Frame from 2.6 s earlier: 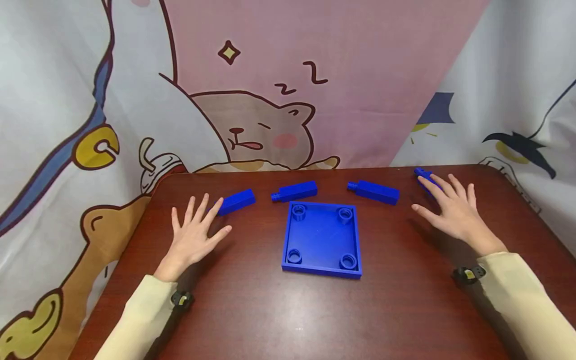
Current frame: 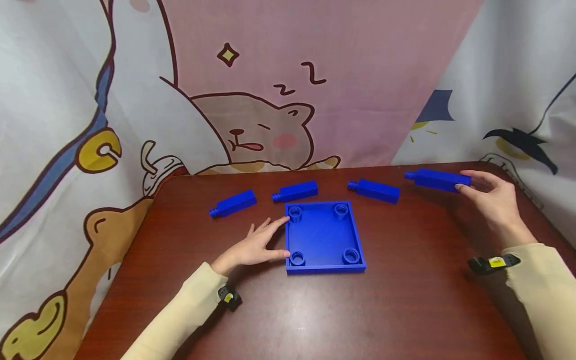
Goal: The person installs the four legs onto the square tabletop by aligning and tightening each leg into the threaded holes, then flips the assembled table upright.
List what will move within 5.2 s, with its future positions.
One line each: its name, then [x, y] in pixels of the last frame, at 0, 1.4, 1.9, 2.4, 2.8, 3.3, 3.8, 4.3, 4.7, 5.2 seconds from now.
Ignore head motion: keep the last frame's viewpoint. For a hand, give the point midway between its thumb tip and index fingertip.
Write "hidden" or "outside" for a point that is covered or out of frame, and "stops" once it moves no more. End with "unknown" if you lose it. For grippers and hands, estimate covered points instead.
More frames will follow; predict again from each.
blue table leg: [440, 180] [370, 198] [361, 195] [354, 193] [350, 195] [347, 196] stops
right hand: [467, 179] [397, 188] [381, 181] [365, 179] [361, 180] [352, 180] [357, 183] stops

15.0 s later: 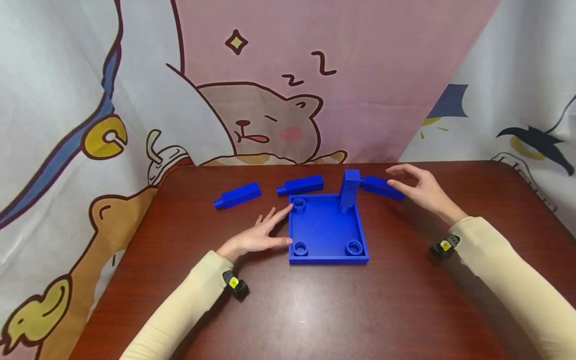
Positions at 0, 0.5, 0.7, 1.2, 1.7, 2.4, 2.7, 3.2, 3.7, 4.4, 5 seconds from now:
blue table leg: [382, 187] [382, 187] [382, 187] [383, 187] [390, 185] [392, 195] [389, 209] [376, 226] [363, 228] [359, 233] [362, 236]
right hand: [395, 176] [408, 182] [409, 185] [409, 190] [417, 183] [423, 188] [421, 200] [403, 215] [381, 219] [376, 226] [375, 229]

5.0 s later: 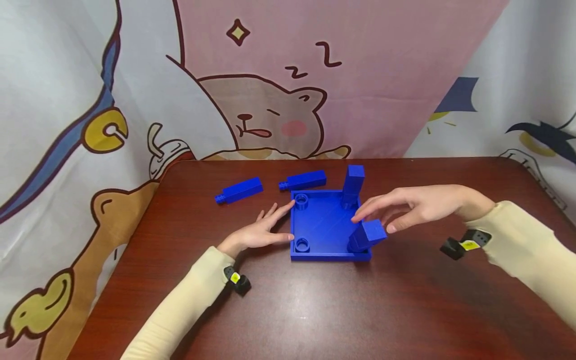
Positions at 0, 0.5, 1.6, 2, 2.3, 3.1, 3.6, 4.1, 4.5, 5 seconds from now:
right hand: [379, 226] [376, 228] [365, 223] [376, 223] [377, 222] [375, 225] stops

